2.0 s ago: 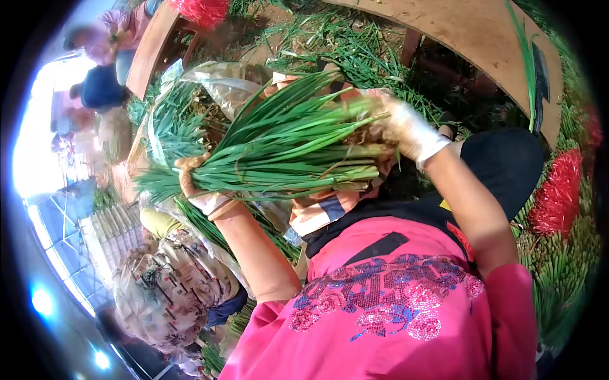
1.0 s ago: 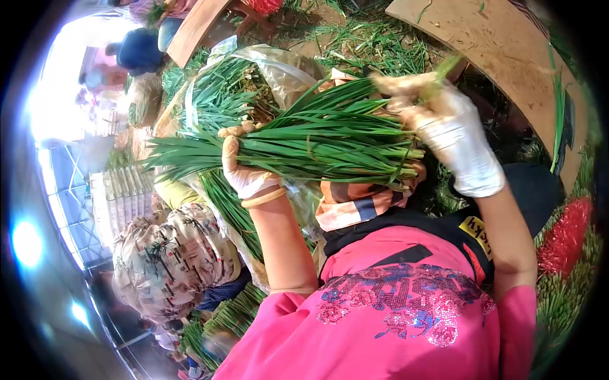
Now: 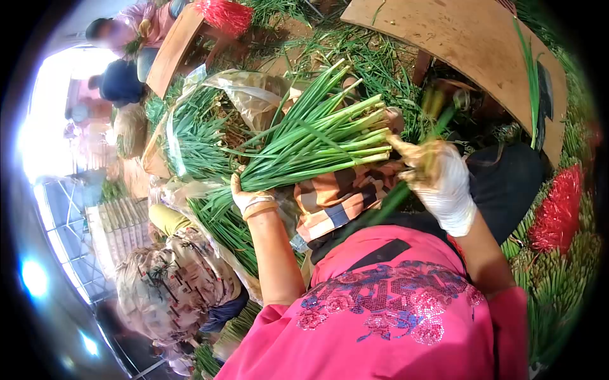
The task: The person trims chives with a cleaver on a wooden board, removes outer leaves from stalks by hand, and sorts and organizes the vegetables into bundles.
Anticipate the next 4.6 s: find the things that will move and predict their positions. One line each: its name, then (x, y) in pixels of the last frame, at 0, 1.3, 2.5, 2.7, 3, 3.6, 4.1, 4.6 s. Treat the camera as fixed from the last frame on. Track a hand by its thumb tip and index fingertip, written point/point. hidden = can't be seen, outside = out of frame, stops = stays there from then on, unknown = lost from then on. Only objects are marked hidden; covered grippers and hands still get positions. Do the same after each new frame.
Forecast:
bunch of green chives: (300, 142) (304, 153) (303, 151) (312, 150) (295, 150) stops
left hand: (234, 174)/(241, 164) (224, 170)/(225, 165) (228, 170)/(220, 165) (229, 168)/(235, 163) (229, 183)/(236, 173) (227, 183)/(227, 177) (218, 182)/(219, 177) (219, 180)/(219, 175)
right hand: (407, 173)/(400, 140) (392, 143)/(385, 129) (382, 145)/(374, 135) (434, 111)/(429, 103) (572, 103)/(568, 103) (470, 71)/(464, 70) (382, 148)/(387, 139) (437, 99)/(438, 75)

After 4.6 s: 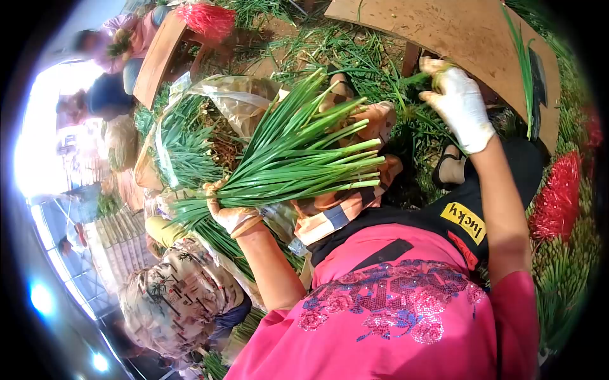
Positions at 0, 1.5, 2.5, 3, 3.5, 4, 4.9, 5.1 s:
bunch of green chives: (285, 157) (287, 162) (292, 146) (296, 146) (292, 141) (295, 137) (298, 137) (299, 134)
left hand: (210, 191)/(209, 185) (215, 179)/(212, 169) (240, 189)/(249, 172) (243, 191)/(251, 174) (245, 195)/(252, 177) (248, 195)/(256, 175) (253, 196)/(261, 177) (257, 196)/(265, 177)
right hand: (429, 92)/(428, 68) (336, 98)/(332, 93) (397, 100)/(387, 100) (378, 105)/(369, 112) (478, 105)/(464, 102) (495, 85)/(483, 74) (511, 90)/(508, 79) (412, 138)/(409, 104)

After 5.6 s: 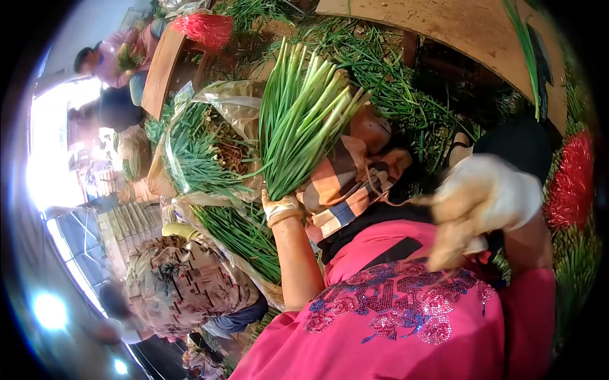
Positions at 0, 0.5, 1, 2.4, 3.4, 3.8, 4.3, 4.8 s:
bunch of green chives: (300, 125) (302, 126) (297, 126) (296, 132) (294, 135) (292, 136) (290, 139) (269, 177)
left hand: (263, 190)/(265, 175) (265, 186)/(268, 169) (264, 181)/(268, 164) (252, 180)/(260, 164) (246, 179)/(252, 164) (243, 181)/(249, 165) (241, 183)/(246, 169) (219, 196)/(218, 188)
right hand: (448, 243)/(446, 248) (333, 164)/(336, 159) (374, 84)/(365, 78) (419, 116)/(403, 89) (341, 103)/(340, 101) (339, 114)/(339, 113) (510, 51)/(510, 37) (280, 85)/(272, 72)

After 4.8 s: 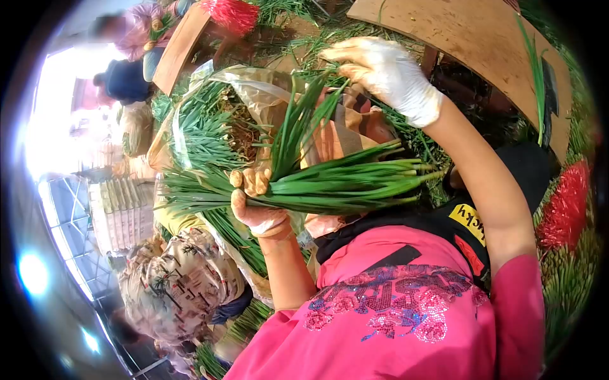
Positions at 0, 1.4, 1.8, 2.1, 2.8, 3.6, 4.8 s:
bunch of green chives: (304, 179) (295, 81) (493, 19) (507, 95) (534, 70) stops
left hand: (238, 195)/(237, 183) (294, 55)/(295, 51) (479, 1)/outside (351, 36)/(359, 31) (501, 65)/(495, 60) (513, 84)/(503, 59) unknown
right hand: (344, 70)/(335, 53) (462, 83)/(465, 25) (451, 37)/(450, 23) (548, 63)/(531, 37) (552, 40)/(541, 30) unknown

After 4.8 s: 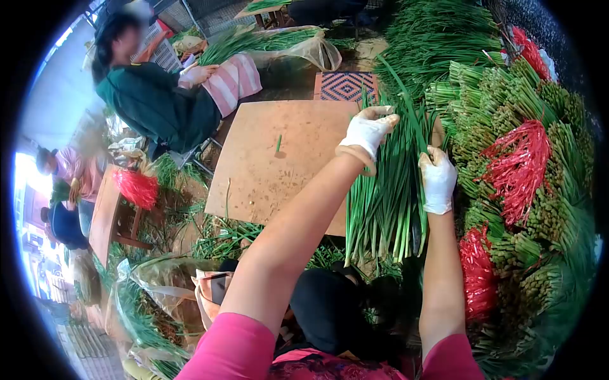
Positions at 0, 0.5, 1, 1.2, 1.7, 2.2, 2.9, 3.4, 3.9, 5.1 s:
single long chive leaf: hidden hidden hidden hidden hidden (344, 90) (316, 98) (276, 118) (310, 206) (310, 206)
left hand: (394, 114)/(392, 111) (402, 96)/(405, 101) (253, 164)/(259, 159) (238, 167)/(244, 152) (304, 170)/(307, 163) (349, 116)/(339, 106) (339, 118)/(336, 117) (291, 130)/(298, 129) (272, 221)/(274, 210) (330, 91)/(333, 97)
right hand: (424, 155)/(429, 149) (420, 147)/(420, 145) (432, 146)/(447, 129) (389, 133)/(387, 127) (363, 145)/(369, 141) (356, 140)/(362, 133) (350, 147)/(356, 141) (345, 145)/(343, 147) (385, 107)/(387, 108) (358, 127)/(355, 128)

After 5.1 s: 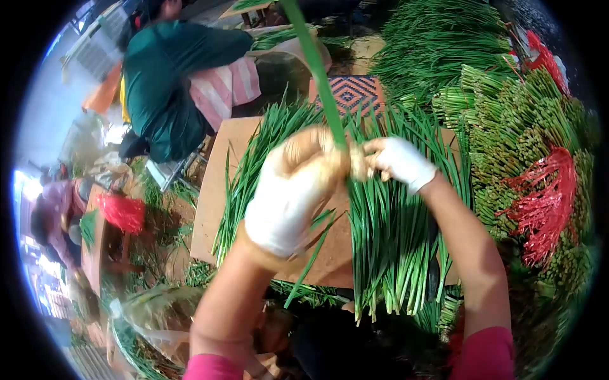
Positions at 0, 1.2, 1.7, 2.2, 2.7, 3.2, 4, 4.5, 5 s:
bunch of green chives: (259, 161) (259, 161) (259, 161) (259, 161) (259, 161) (259, 161) (259, 161) (259, 161) (325, 217)
left hand: (347, 145)/(350, 152) (384, 95)/(379, 99) (355, 116)/(359, 118) (284, 328)/(294, 305) (299, 253)/(306, 244) (355, 106)/(347, 114) (254, 18)/(295, 20) (217, 212)/(210, 199) (311, 255)/(308, 224)
right hand: (368, 160)/(364, 159) (401, 117)/(404, 99) (365, 170)/(367, 171) (386, 131)/(389, 132) (357, 132)/(364, 128) (345, 138)/(353, 119) (388, 139)/(391, 118) (317, 242)/(330, 247) (349, 234)/(371, 200)

